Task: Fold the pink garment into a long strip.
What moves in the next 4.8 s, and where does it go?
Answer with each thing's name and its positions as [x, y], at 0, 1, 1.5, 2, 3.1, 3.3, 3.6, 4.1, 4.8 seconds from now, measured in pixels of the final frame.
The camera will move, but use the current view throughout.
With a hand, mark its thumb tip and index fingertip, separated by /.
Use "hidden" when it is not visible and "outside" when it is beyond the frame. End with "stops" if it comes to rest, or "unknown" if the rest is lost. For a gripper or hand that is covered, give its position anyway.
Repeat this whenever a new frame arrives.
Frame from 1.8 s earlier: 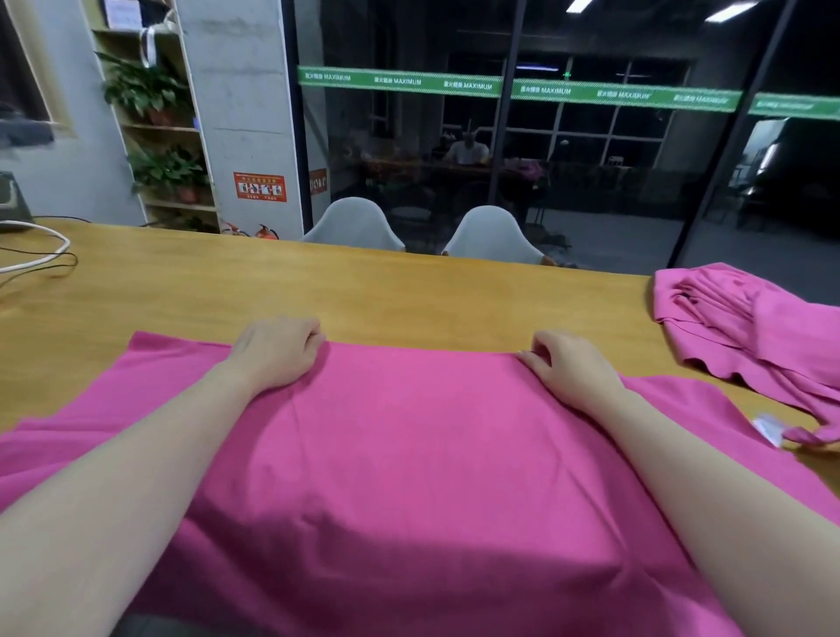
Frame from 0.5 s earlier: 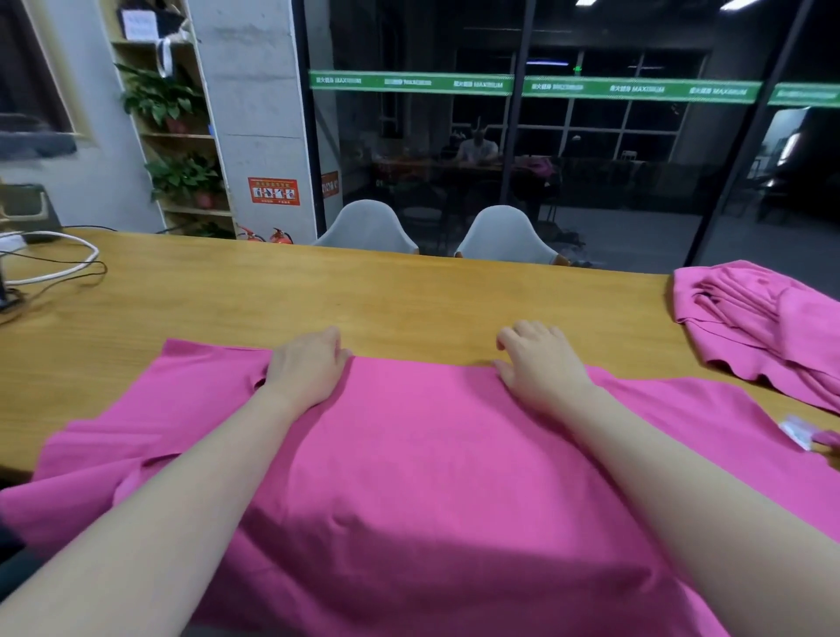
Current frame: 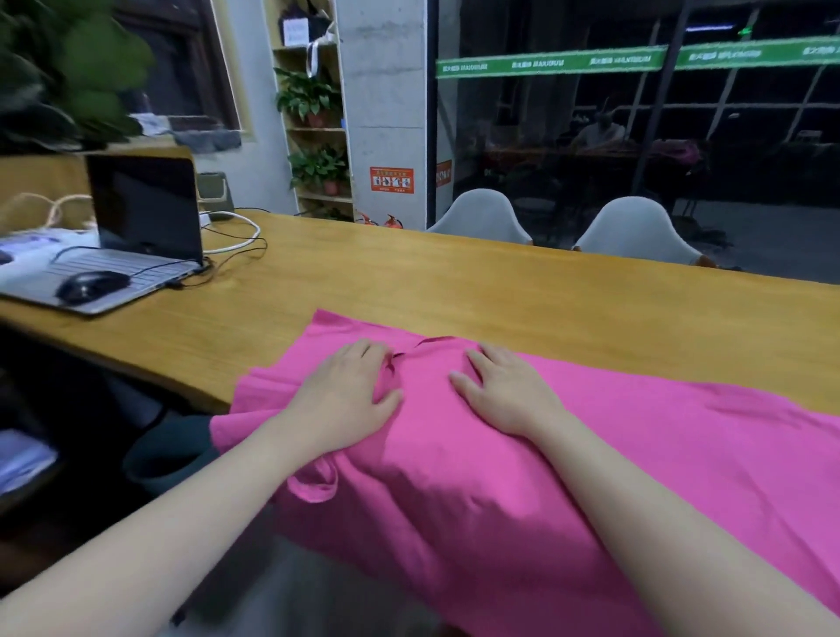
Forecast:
pink garment: [525, 479] [477, 462] [423, 436] [430, 434] [446, 441] [448, 440] [446, 439] [452, 441] [526, 475]
left hand: [400, 391]/[390, 356] [326, 333]/[315, 357] [282, 327]/[293, 343] [284, 299]/[268, 324] [315, 317]/[309, 318] [320, 318]/[314, 323] [324, 322]/[318, 325] [342, 328]/[339, 334] [392, 345]/[359, 320]
right hand: [454, 373]/[472, 353] [419, 367]/[424, 341] [360, 342]/[362, 341] [384, 335]/[390, 344] [419, 320]/[438, 324] [422, 322]/[443, 326] [430, 323]/[443, 325] [435, 326]/[447, 328] [550, 363]/[578, 375]

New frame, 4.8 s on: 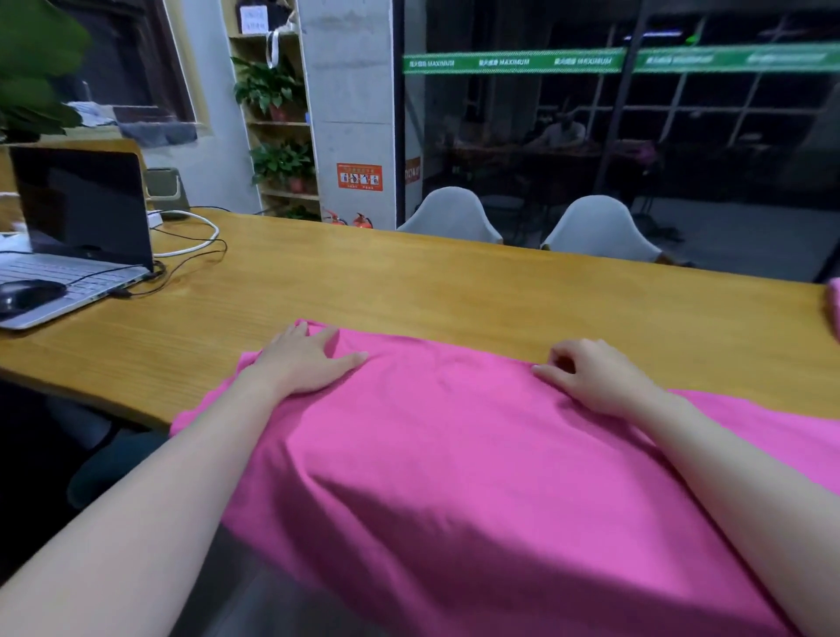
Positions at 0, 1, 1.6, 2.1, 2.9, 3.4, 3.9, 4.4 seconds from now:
pink garment: [512, 486] [549, 507] [597, 531] [625, 536] [630, 540] [634, 542] [659, 552] [661, 552]
left hand: [368, 354]/[332, 327] [519, 392]/[496, 354] [583, 425]/[508, 360] [699, 452]/[668, 397] [748, 421]/[666, 422] [771, 468]/[654, 406] stops
right hand: [532, 369]/[561, 381] [614, 385]/[655, 394] [796, 441]/outside outside outside/[813, 493] outside outside outside

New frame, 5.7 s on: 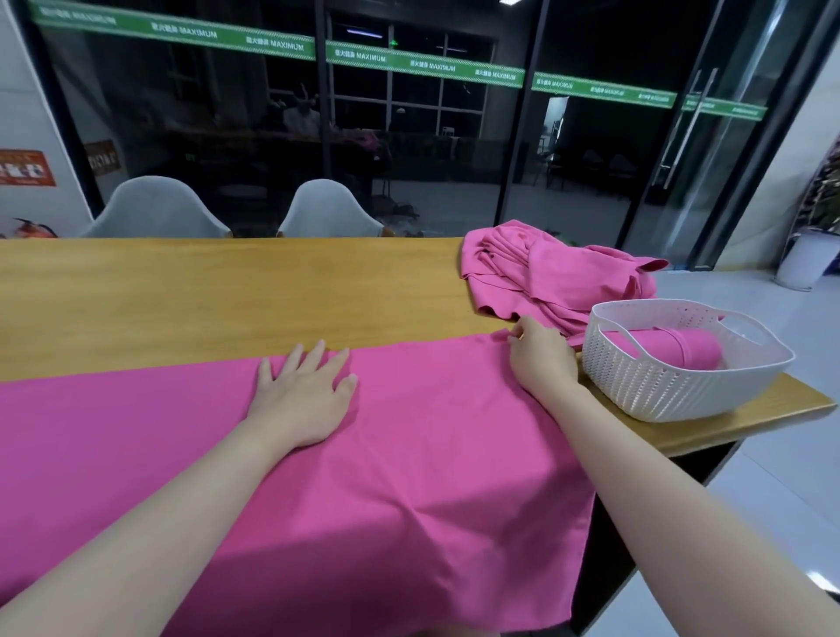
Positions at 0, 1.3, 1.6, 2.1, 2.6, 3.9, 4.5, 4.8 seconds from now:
pink garment: [328, 479] [244, 552] [243, 579] [250, 555] [242, 572] [238, 542] [256, 543] [260, 543]
left hand: [355, 372]/[347, 343] [177, 474]/[190, 415] [110, 499]/[129, 443] [71, 461]/[60, 419] [11, 533]/outside [201, 407]/[154, 425] [189, 416]/[156, 428] [199, 414]/[187, 411]
right hand: [517, 338]/[519, 338] [365, 425]/[349, 399] [376, 455]/[365, 418] [354, 429]/[362, 385] [380, 461]/[419, 400] [399, 389]/[449, 394] [424, 386]/[465, 387] [428, 387]/[459, 371]

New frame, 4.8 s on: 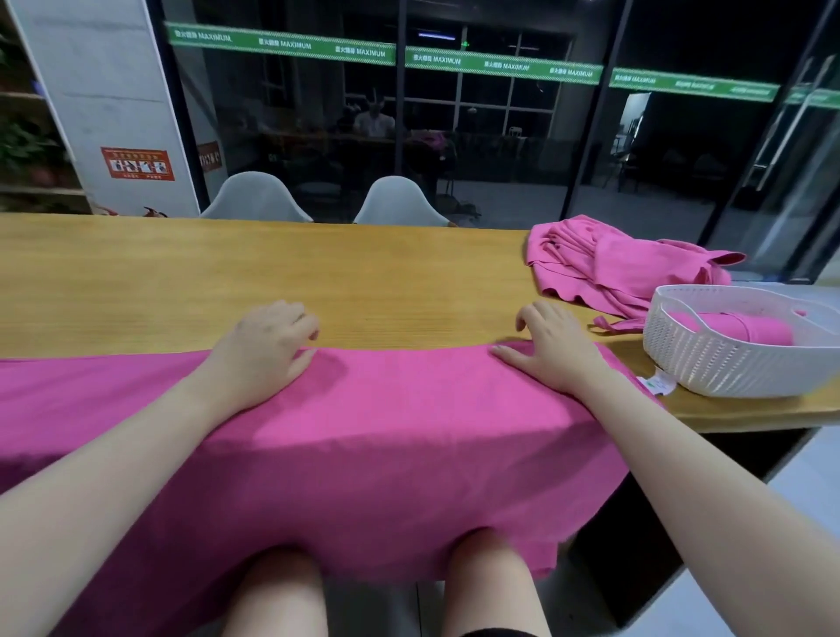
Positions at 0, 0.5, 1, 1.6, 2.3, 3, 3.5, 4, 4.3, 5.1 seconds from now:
pink garment: [354, 453] [342, 461] [339, 438] [341, 448] [309, 403] [318, 413] [302, 359] [319, 355] [318, 357] [336, 325]
left hand: [315, 347]/[305, 344] [373, 416]/[330, 351] [376, 384]/[340, 327] [219, 392]/[173, 371] [200, 331]/[165, 304] [194, 353]/[162, 329] [221, 295]/[194, 279] [285, 324]/[270, 305] [306, 346]/[280, 320] [320, 290]/[295, 271]
right hand: [496, 348]/[523, 337] [484, 387]/[515, 363] [472, 357]/[505, 336] [368, 388]/[383, 350] [347, 335]/[365, 312] [352, 353]/[375, 320] [344, 297]/[364, 279] [371, 308]/[386, 300] [400, 342]/[415, 321] [396, 292]/[410, 277]

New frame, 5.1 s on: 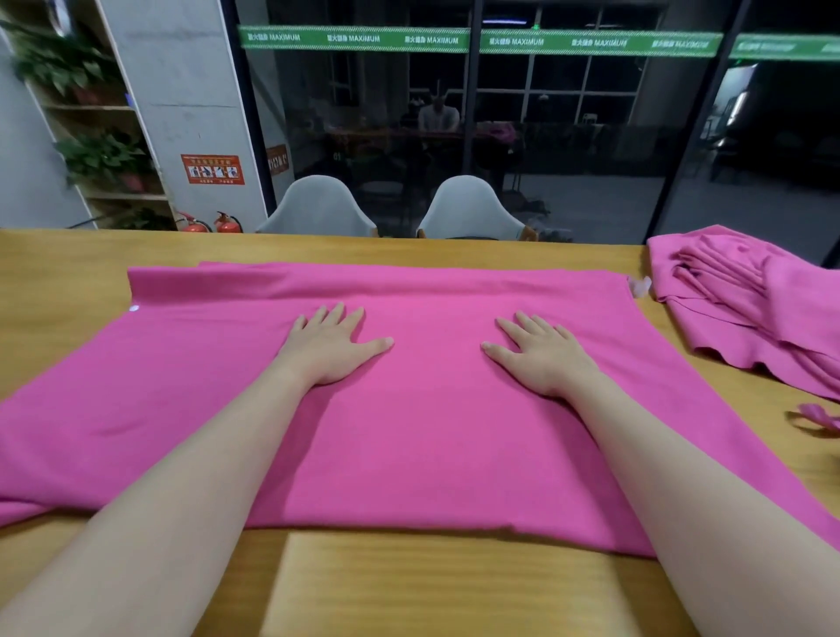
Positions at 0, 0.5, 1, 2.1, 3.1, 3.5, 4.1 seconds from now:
pink garment: [407, 381] [399, 372] [398, 424] [379, 499] [413, 360] [409, 364] [400, 364]
left hand: [390, 339]/[360, 307] [436, 389]/[422, 343] [438, 536]/[414, 427] outside/[360, 626] [405, 355]/[368, 359] [502, 403]/[513, 384] [374, 392]/[373, 352]
right hand: [487, 343]/[501, 317] [491, 364]/[488, 344] outside/[618, 497] outside [638, 363]/[658, 366] [500, 403]/[497, 377] [634, 390]/[650, 358]

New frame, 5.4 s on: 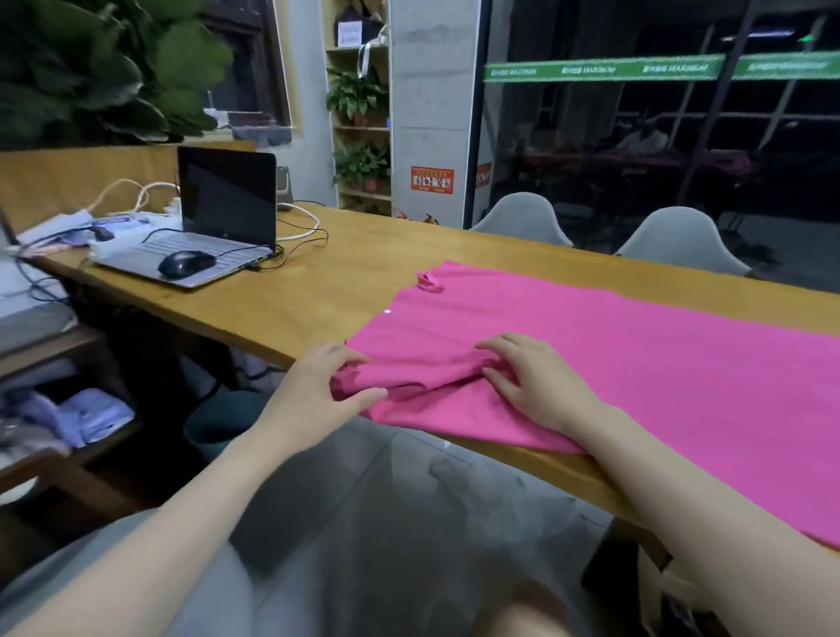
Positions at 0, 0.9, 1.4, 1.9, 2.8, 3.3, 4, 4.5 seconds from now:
pink garment: [617, 374] [573, 360] [593, 371] [600, 375] [607, 375] [614, 377] [605, 372] [600, 379]
left hand: [382, 392]/[369, 368] [371, 273]/[370, 294] [411, 297]/[392, 302] [378, 321]/[377, 311] [446, 324]/[425, 327] [414, 338]/[399, 330] [403, 258]/[394, 272] [407, 283]/[396, 294]
right hand: [486, 372]/[480, 349] [510, 339]/[530, 351] [567, 355]/[570, 365] [569, 352]/[584, 358] [570, 350]/[589, 362] [575, 356]/[591, 364] [628, 297]/[659, 316] [599, 320]/[620, 330]

